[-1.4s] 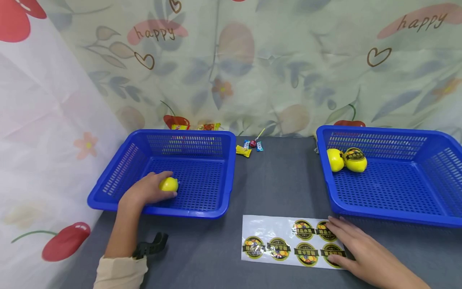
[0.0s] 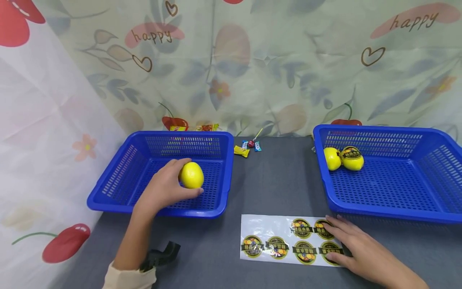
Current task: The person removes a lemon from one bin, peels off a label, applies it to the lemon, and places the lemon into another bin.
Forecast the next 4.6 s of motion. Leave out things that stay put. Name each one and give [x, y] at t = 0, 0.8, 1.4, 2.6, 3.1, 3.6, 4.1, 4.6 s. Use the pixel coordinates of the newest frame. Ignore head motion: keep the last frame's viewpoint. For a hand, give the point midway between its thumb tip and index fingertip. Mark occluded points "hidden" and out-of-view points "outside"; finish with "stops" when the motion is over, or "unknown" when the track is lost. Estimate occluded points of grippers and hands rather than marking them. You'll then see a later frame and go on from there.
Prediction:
yellow lemon: [191, 176] [235, 176] [274, 197] [277, 191] stops
left hand: [198, 175] [240, 175] [275, 194] [279, 189] [291, 218] [299, 227] [301, 228] [297, 225]

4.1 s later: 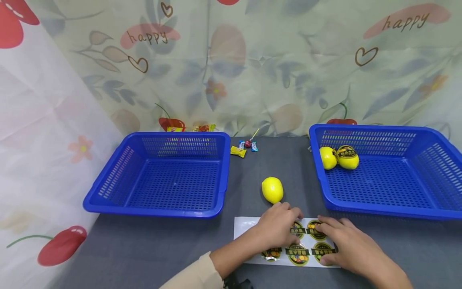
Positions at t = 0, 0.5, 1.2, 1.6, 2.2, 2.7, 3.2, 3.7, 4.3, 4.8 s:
round black and gold sticker: [297, 230] [296, 230] [281, 203] [268, 185] [268, 185] [269, 186] [272, 185] stops
left hand: [298, 227] [294, 224] [285, 197] [272, 176] [270, 175] [271, 176] [268, 178] [268, 181] stops
right hand: [312, 243] [312, 242] [311, 239] [292, 215] [278, 177] [273, 175] [274, 176] [276, 176] [278, 176] [273, 173]

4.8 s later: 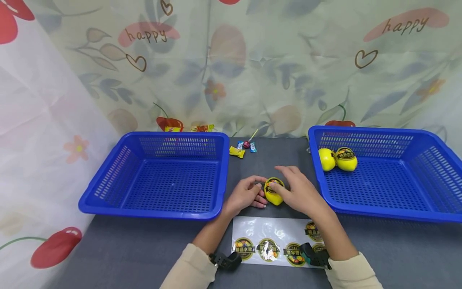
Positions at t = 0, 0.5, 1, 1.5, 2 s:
yellow lemon: [274, 191] [275, 191] [276, 190] [295, 171] hidden
round black and gold sticker: [274, 186] [275, 186] [278, 185] [299, 166] hidden
right hand: [272, 175] [271, 188] [274, 187] [294, 169] unknown

